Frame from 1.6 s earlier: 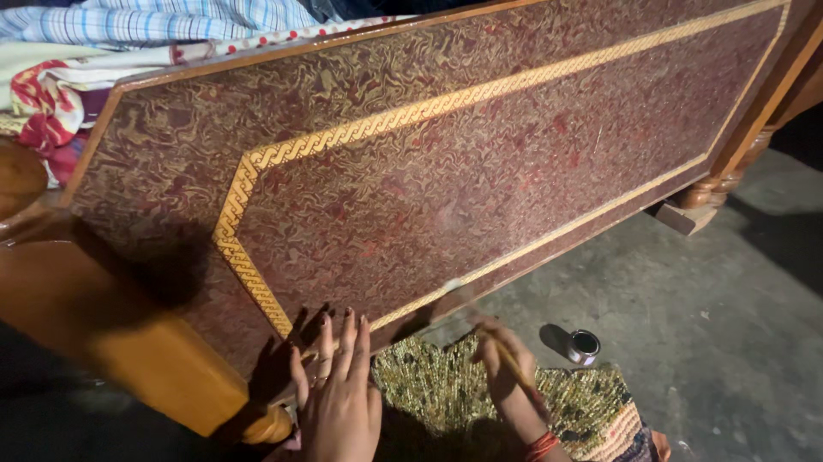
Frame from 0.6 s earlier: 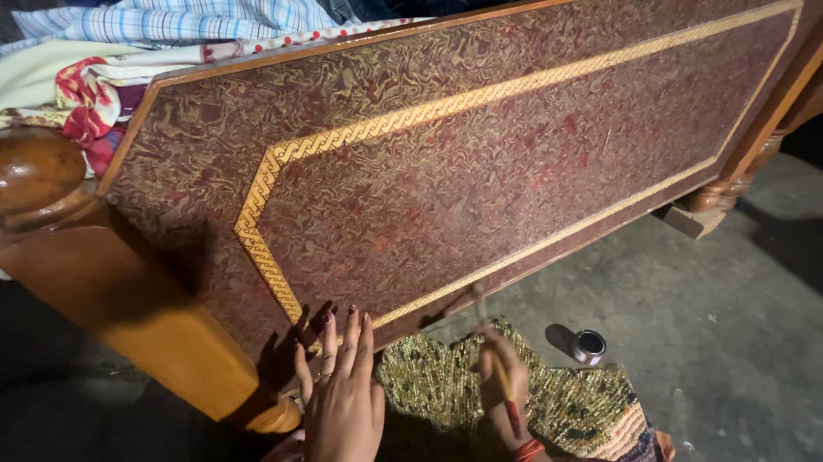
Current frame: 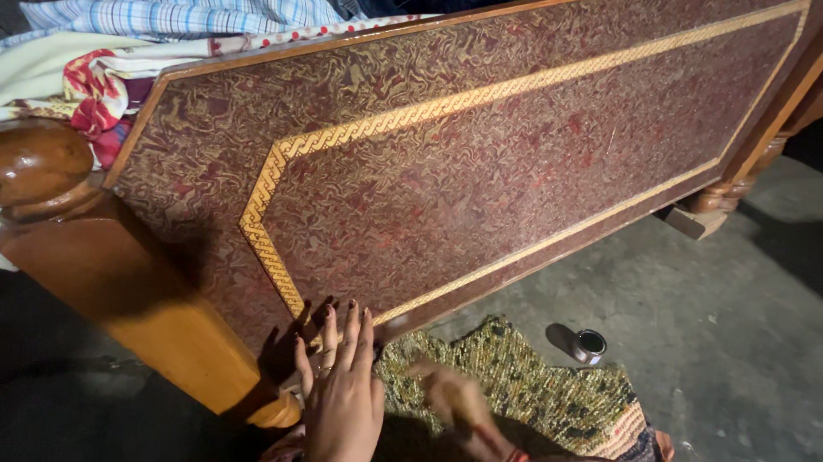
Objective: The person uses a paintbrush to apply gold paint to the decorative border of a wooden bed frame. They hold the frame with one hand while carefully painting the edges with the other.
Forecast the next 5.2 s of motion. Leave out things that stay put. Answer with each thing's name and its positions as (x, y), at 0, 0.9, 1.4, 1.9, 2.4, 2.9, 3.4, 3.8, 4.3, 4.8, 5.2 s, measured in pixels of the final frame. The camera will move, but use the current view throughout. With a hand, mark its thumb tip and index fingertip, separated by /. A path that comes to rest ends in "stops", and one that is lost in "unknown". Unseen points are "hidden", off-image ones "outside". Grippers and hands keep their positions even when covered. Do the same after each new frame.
yellow paintbrush with red end: (444, 391) (474, 388) (432, 407) (433, 388) (465, 371) (436, 388) (444, 368) (427, 375) (399, 304) (422, 298) (467, 318)
left hand: (369, 371)/(362, 308) (356, 375)/(341, 310) (352, 376)/(334, 311) (349, 377)/(330, 312) (348, 378)/(331, 315) (348, 374)/(328, 313) (377, 356)/(351, 307) (431, 372)/(427, 345) (403, 320)/(406, 290) (415, 297)/(434, 288) (452, 307)/(474, 301)
right hand: (439, 384)/(424, 373) (455, 362)/(443, 345) (414, 391)/(397, 377) (431, 390)/(412, 368) (443, 341)/(435, 321) (435, 358)/(419, 331) (434, 348)/(429, 331) (428, 366)/(426, 323) (468, 374)/(494, 325) (473, 383)/(491, 338) (467, 366)/(477, 331)

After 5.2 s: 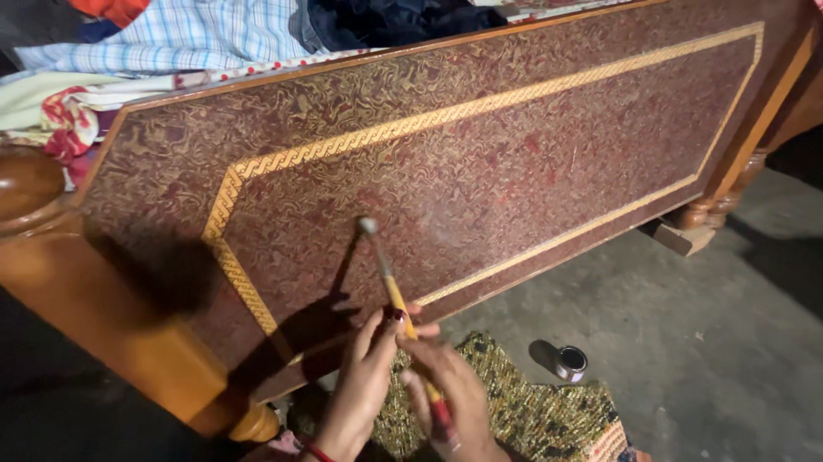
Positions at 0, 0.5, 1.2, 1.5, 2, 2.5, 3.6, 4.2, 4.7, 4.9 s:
yellow paintbrush with red end: (406, 327) (448, 282) (345, 322) (364, 300) (453, 258) (459, 262) (512, 184) (546, 176) (538, 168) (511, 174)
left hand: (391, 316)/(419, 312) (341, 290)/(344, 259) (253, 286)/(263, 238) (302, 277)/(305, 239) (326, 280)/(331, 240) (336, 264)/(336, 228) (389, 211)/(384, 175) (422, 195)/(405, 153) (345, 66)/(330, 25) (365, 68)/(361, 35)
right hand: (403, 375)/(412, 339) (448, 306)/(435, 281) (324, 321)/(320, 296) (354, 304)/(353, 282) (436, 255)/(436, 244) (447, 261)/(446, 236) (486, 167)/(483, 149) (520, 153)/(509, 137) (506, 146)/(495, 132) (487, 146)/(480, 130)

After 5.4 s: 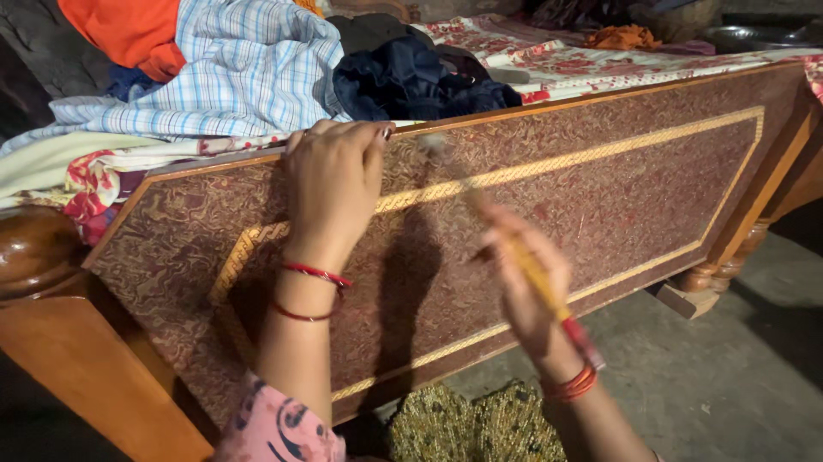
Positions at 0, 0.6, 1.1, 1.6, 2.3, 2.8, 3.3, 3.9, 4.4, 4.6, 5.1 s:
yellow paintbrush with red end: (517, 253) (515, 256) (588, 61) outside outside outside outside outside outside outside outside
left hand: (381, 133)/(383, 129) (377, 124)/(368, 142) (366, 139)/(373, 138) (332, 153)/(327, 139) (204, 191)/(202, 174) (188, 197)/(184, 173) (188, 191)/(186, 169) (196, 194)/(193, 172) (196, 193)/(197, 169) (217, 187)/(225, 157) (271, 180)/(273, 156)
right hand: (497, 236)/(485, 217) (496, 230)/(489, 211) (580, 38)/(564, 65) outside/(440, 1) outside outside outside outside/(359, 15) outside/(388, 35) outside/(416, 31) outside/(428, 13)

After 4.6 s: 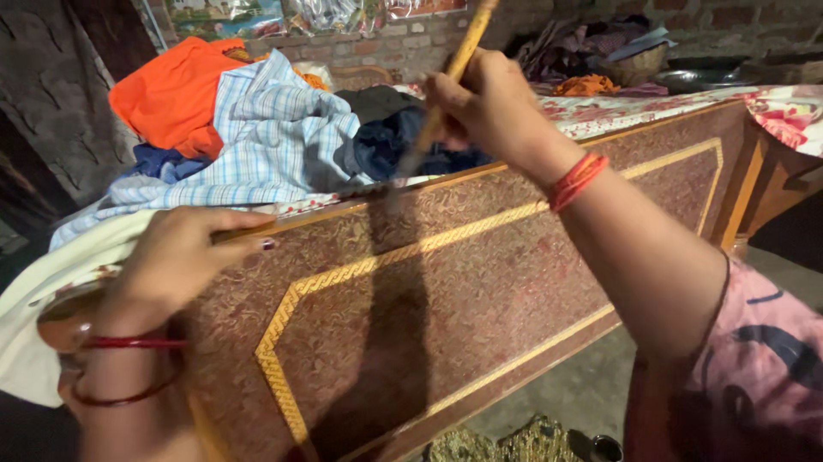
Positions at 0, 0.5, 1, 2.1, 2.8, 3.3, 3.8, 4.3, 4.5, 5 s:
yellow paintbrush with red end: (455, 72) (450, 73) (454, 90) (501, 307) (495, 334) (450, 351) (525, 330) (500, 367) (563, 372) (650, 458)
left hand: (261, 246)/(266, 219) (308, 237)/(307, 215) (309, 236)/(307, 215) (308, 233)/(306, 211) (305, 236)/(304, 214) (308, 236)/(305, 213) (308, 236)/(306, 214) (309, 236)/(306, 218) (315, 232)/(304, 219) (383, 227)/(377, 210)
right hand: (428, 80)/(432, 109) (438, 81)/(442, 95) (436, 105)/(440, 116) (477, 283)/(469, 277) (461, 315)/(455, 300) (436, 334)/(421, 318) (491, 308)/(484, 288) (480, 361)/(466, 343) (541, 355)/(528, 347) (624, 441)/(622, 438)

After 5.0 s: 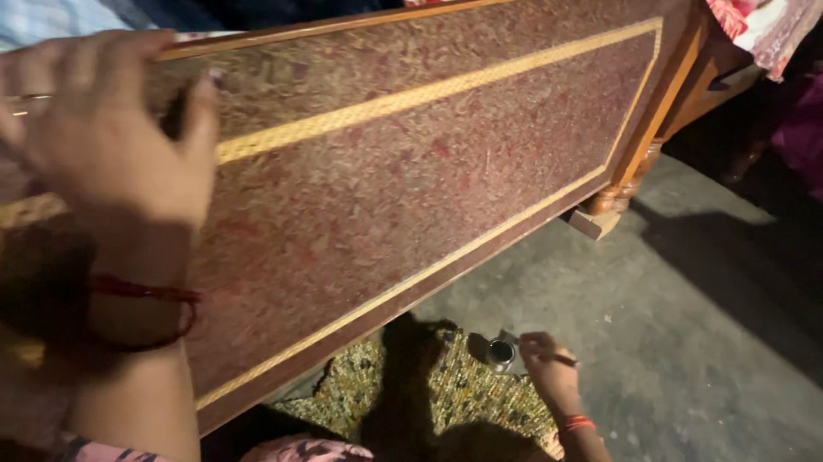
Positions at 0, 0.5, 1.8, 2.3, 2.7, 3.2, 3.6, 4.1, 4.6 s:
yellow paintbrush with red end: (545, 355) (525, 359) (530, 377) (525, 378) (550, 380) (488, 304) (437, 243) (403, 258) (321, 307)
left hand: (179, 103)/(154, 72) (157, 134)/(143, 114) (173, 103)/(136, 78) (171, 105)/(130, 81) (175, 104)/(131, 84) (169, 71)/(130, 37) (140, 76)/(111, 20) (91, 67)/(88, 22) outside
right hand: (524, 343)/(523, 339) (510, 351)/(512, 349) (518, 380)/(516, 366) (516, 383)/(514, 370) (550, 377)/(546, 368) (478, 300)/(475, 275) (426, 225)/(405, 198) (383, 238)/(355, 215) (302, 290)/(269, 260)

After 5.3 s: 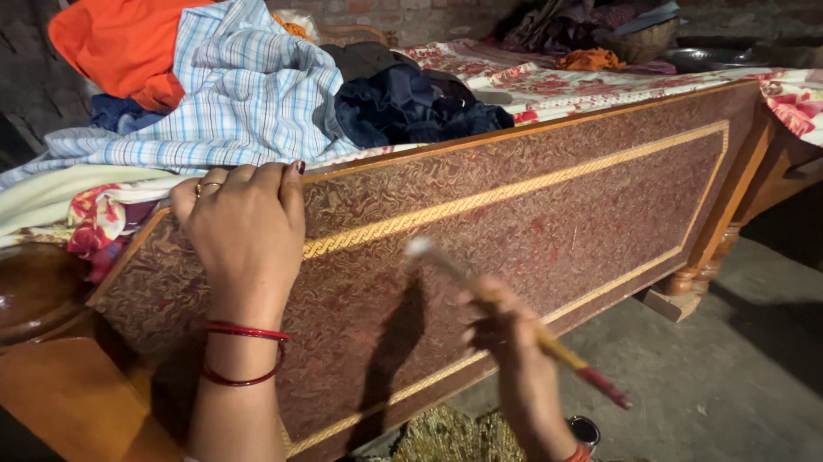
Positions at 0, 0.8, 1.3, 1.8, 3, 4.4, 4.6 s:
yellow paintbrush with red end: (521, 323) (518, 349) (555, 339) (559, 342) (550, 364) (528, 371) (565, 359)
left hand: (290, 168)/(279, 185) (288, 169)/(276, 188) (319, 189)/(274, 176) (323, 189)/(277, 180) (316, 192)/(269, 182) (297, 211)/(267, 199) (295, 210)/(265, 197)
right hand: (519, 309)/(482, 293) (510, 325)/(494, 302) (535, 317)/(520, 296) (544, 321)/(533, 300) (538, 340)/(517, 328) (513, 351)/(489, 347) (546, 340)/(534, 327)

